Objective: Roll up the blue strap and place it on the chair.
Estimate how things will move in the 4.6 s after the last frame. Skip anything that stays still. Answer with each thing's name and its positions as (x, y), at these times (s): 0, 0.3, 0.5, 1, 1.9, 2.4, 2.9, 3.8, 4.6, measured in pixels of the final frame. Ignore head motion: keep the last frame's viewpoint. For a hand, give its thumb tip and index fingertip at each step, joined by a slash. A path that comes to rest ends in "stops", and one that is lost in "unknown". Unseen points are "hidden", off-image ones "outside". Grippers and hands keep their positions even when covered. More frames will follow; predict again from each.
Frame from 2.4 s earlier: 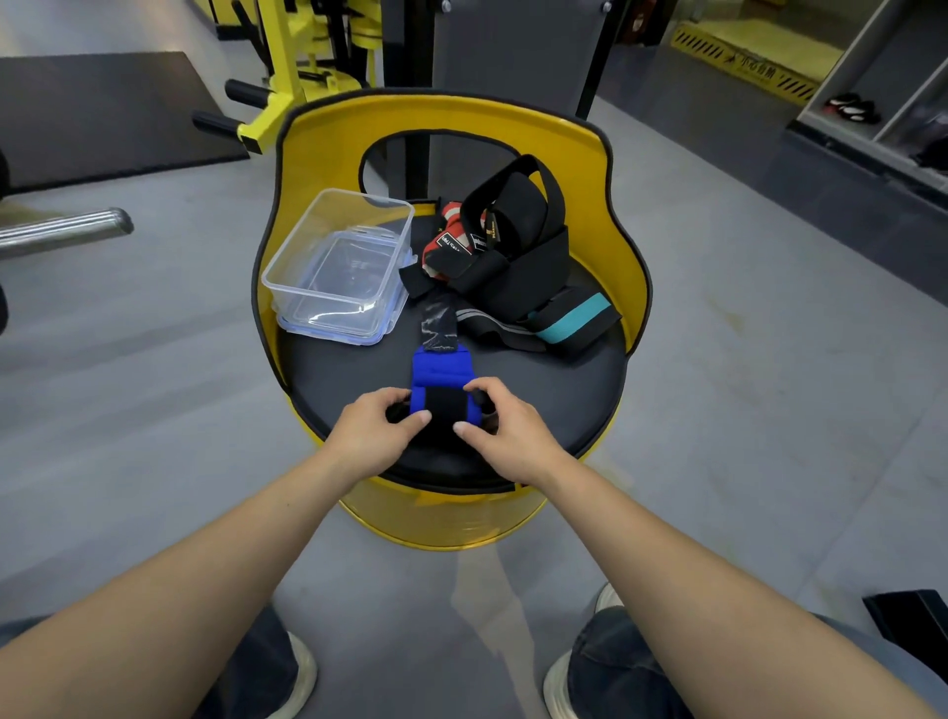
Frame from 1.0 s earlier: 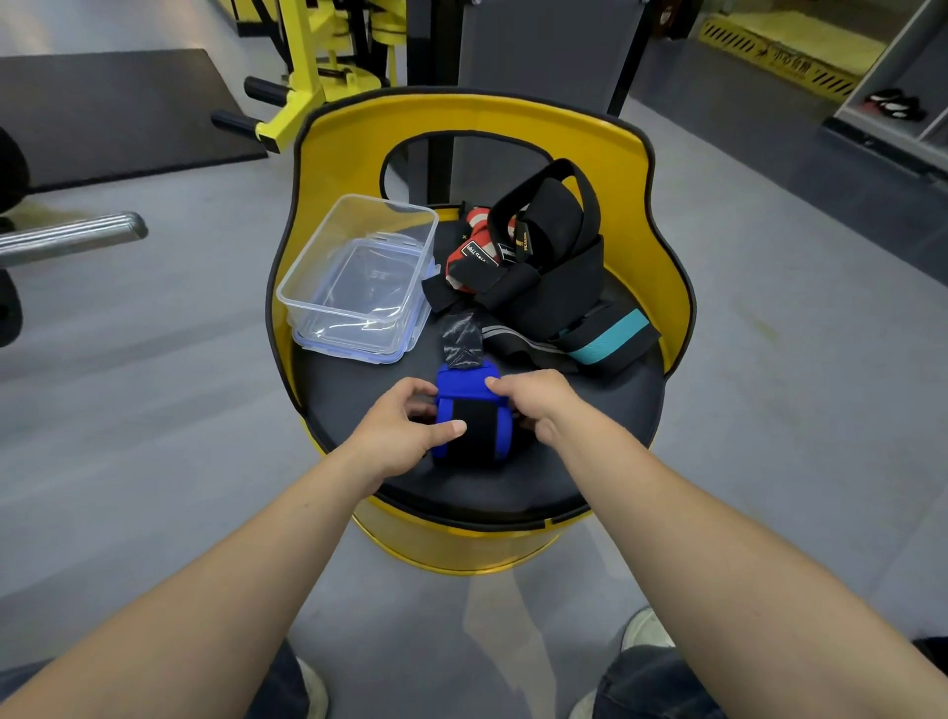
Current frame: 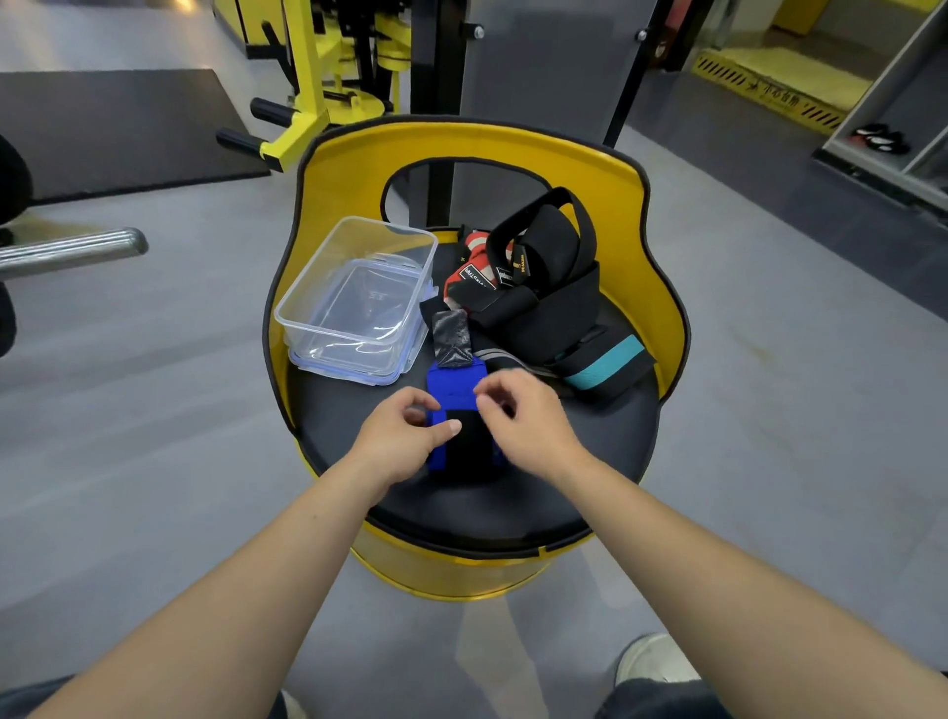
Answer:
blue strap: (459, 408) (466, 418) (472, 429) (467, 433) (468, 427) (471, 445) (468, 433) (521, 380) (536, 399)
left hand: (461, 418)/(442, 408) (451, 412)/(435, 405) (452, 451)/(440, 421) (444, 428)/(441, 418) (445, 451)/(438, 408) (453, 474)/(448, 424) (457, 419)/(439, 425) (498, 425)/(489, 355) (520, 414)/(509, 354)
right hand: (484, 400)/(478, 391) (495, 463)/(500, 423) (500, 471)/(501, 442) (502, 447)/(495, 416) (487, 479)/(490, 411) (489, 479)/(500, 417) (487, 426)/(491, 401) (537, 410)/(566, 326) (572, 323)/(568, 298)

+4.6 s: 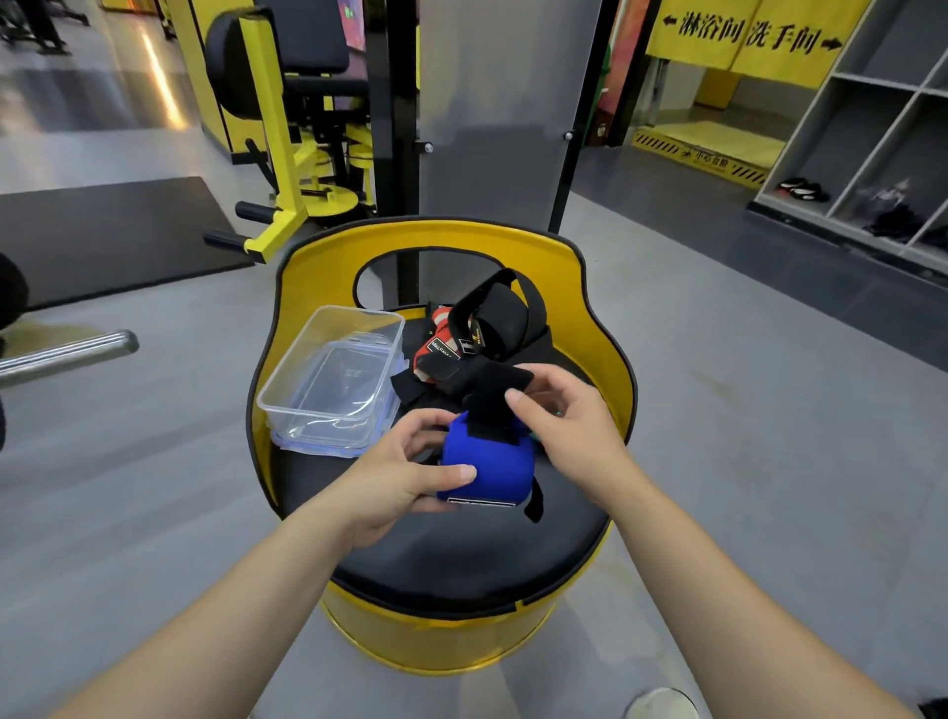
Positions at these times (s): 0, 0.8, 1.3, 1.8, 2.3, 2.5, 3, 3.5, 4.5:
blue strap: (487, 460) (474, 446) (495, 433) (486, 429) (513, 408) (506, 404) (500, 437) (478, 425) (490, 413)
left hand: (474, 474)/(463, 422) (463, 451)/(450, 410) (472, 442)/(461, 400) (473, 437)/(453, 399) (488, 440)/(446, 356) (483, 443)/(472, 380) (487, 455)/(475, 407) (464, 437)/(454, 394) (472, 429)/(458, 393)
right hand: (511, 392)/(507, 371) (495, 453)/(483, 432) (497, 415)/(503, 405) (486, 437)/(498, 401) (498, 433)/(501, 390) (495, 436)/(501, 384) (517, 402)/(508, 390) (498, 433)/(485, 415) (489, 415)/(501, 386)

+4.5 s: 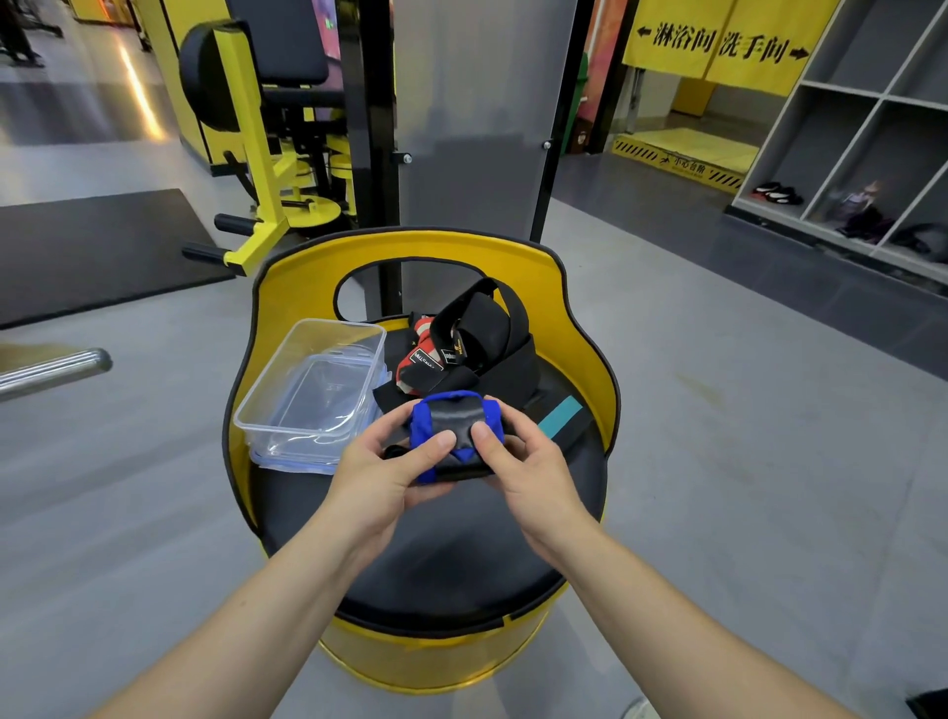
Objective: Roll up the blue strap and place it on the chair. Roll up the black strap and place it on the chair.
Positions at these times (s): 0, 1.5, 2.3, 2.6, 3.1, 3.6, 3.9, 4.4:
blue strap: (456, 433) (434, 486) (312, 476) (300, 450) (280, 452) (269, 455) stops
left hand: (451, 442)/(437, 405) (438, 520)/(423, 487) (328, 511)/(301, 486) (311, 478)/(287, 447) (287, 475)/(264, 468) (324, 450)/(311, 441) (440, 498)/(435, 493) (478, 346)/(468, 344)
right hand: (469, 427)/(481, 397) (438, 524)/(438, 479) (317, 513)/(330, 454) (322, 502)/(324, 439) (316, 510)/(316, 448) (364, 477)/(356, 467) (488, 482)/(484, 497) (506, 357)/(510, 341)

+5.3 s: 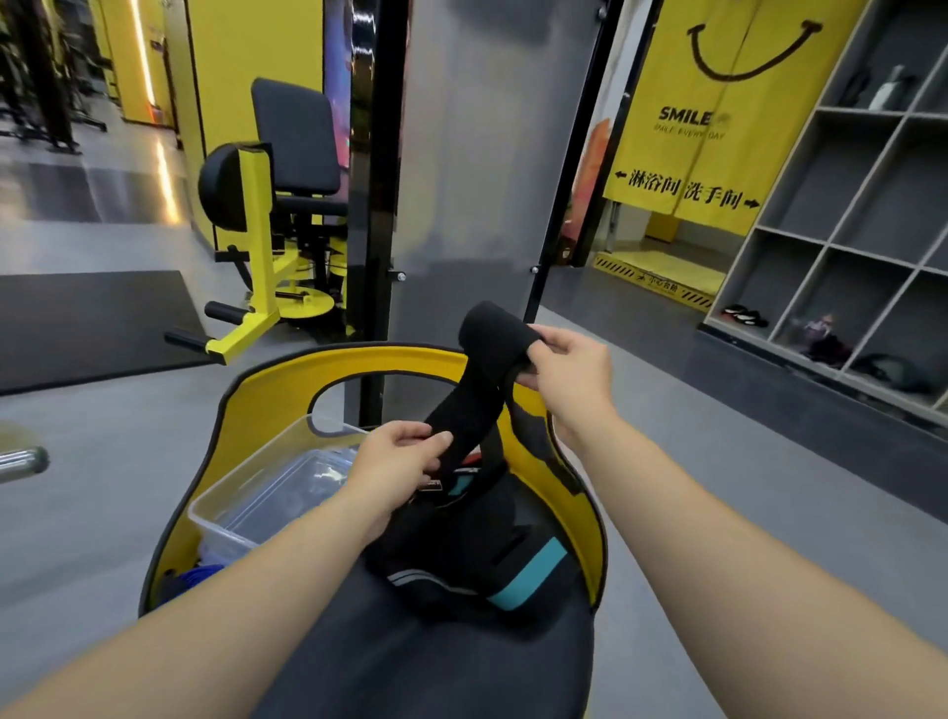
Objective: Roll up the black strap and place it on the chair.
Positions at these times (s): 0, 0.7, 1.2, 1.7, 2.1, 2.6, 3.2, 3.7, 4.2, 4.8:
black strap with yellow logo: (481, 378) (428, 554) (417, 556) (383, 610) (406, 644) (438, 647) outside (379, 692) (331, 613) (342, 623)
black strap with yellow logo: (481, 526) (481, 526) (481, 526) (481, 526) (481, 526) (481, 526) (481, 526) (481, 526) (481, 526) (461, 521)
left hand: (448, 435)/(433, 433) (407, 520)/(437, 494) (366, 582)/(395, 505) (307, 380)/(367, 398) (426, 494)/(464, 401) (389, 364)/(445, 340) (406, 516)/(420, 359) (377, 554)/(372, 527) (312, 472)/(315, 456) (338, 502)/(338, 483)
right hand: (532, 351)/(521, 331) (522, 592)/(471, 549) (480, 462)/(479, 486) (418, 545)/(385, 486) (607, 332)/(547, 322) (514, 457)/(497, 404) (550, 476)/(569, 458) (406, 548)/(419, 531) (507, 520)/(502, 513) (483, 525)/(486, 505)

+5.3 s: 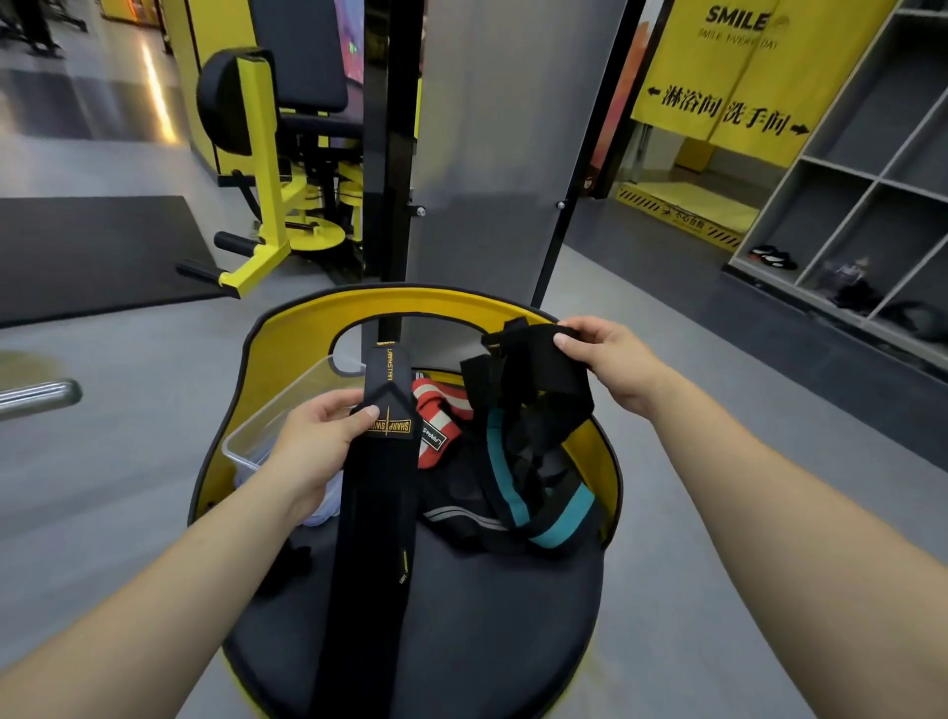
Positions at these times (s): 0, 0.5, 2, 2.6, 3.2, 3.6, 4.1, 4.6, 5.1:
black strap with yellow logo: (375, 526) (381, 543) (383, 527) (412, 538) (419, 556) (402, 563) (381, 513) (409, 621) (425, 560)
black strap with yellow logo: (541, 378) (485, 431) (534, 383) (525, 411) (532, 422) (545, 421) (579, 388) (560, 372) (547, 386)
left hand: (377, 410)/(380, 393) (383, 430)/(384, 415) (405, 399)/(406, 364) (484, 440)/(485, 411) (475, 455)/(498, 440) (470, 449)/(472, 448) (400, 416)/(436, 380) (582, 463)/(519, 418) (562, 444)/(514, 415)
right hand: (557, 341)/(548, 334) (503, 486)/(495, 480) (559, 358)/(562, 347) (546, 398)/(536, 390) (550, 411)/(542, 403) (566, 399)/(556, 393) (610, 334)/(595, 331) (593, 307)/(577, 305) (572, 337)/(553, 335)

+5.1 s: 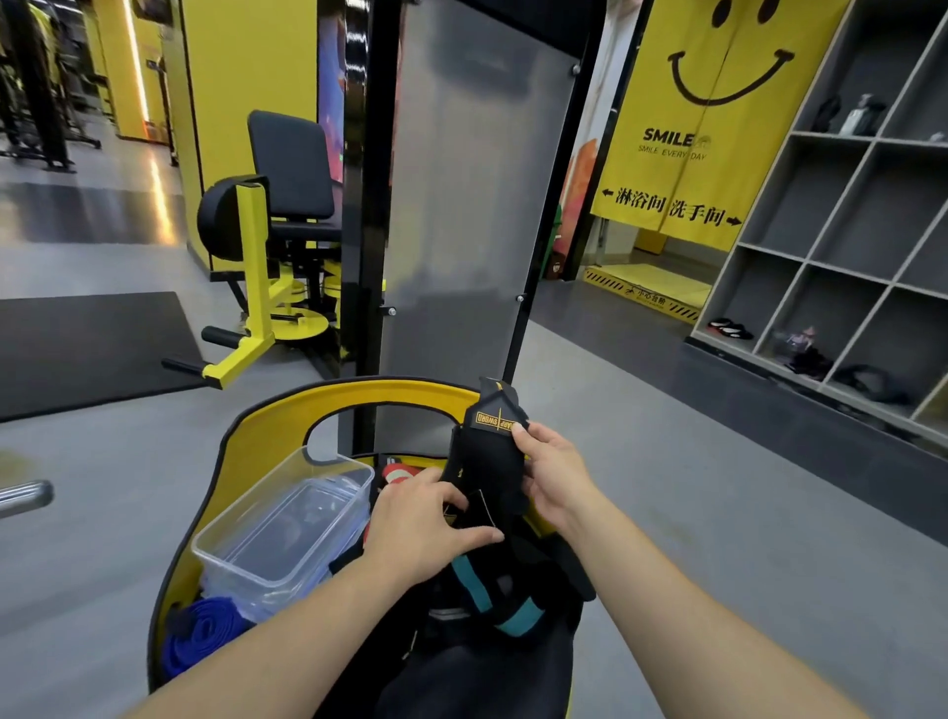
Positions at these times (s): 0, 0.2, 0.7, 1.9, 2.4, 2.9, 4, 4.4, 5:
black strap with yellow logo: (382, 652) (380, 653) (356, 648) (323, 580) outside outside (374, 664) (348, 715) (334, 584)
black strap with yellow logo: (495, 474) (498, 474) (511, 488) (504, 595) outside (444, 637) (473, 635) (463, 670) (425, 556)
left hand: (507, 529)/(469, 502) (487, 519)/(469, 510) (423, 498)/(419, 510) (366, 379)/(356, 296) (283, 106)/(395, 17) (248, 154)/(418, 90) (340, 54)/(437, 81) (319, 62)/(368, 74) (291, 17)/outside
right hand: (514, 429)/(499, 428) (515, 436)/(501, 433) (538, 446)/(529, 438) (572, 336)/(554, 298) unknown

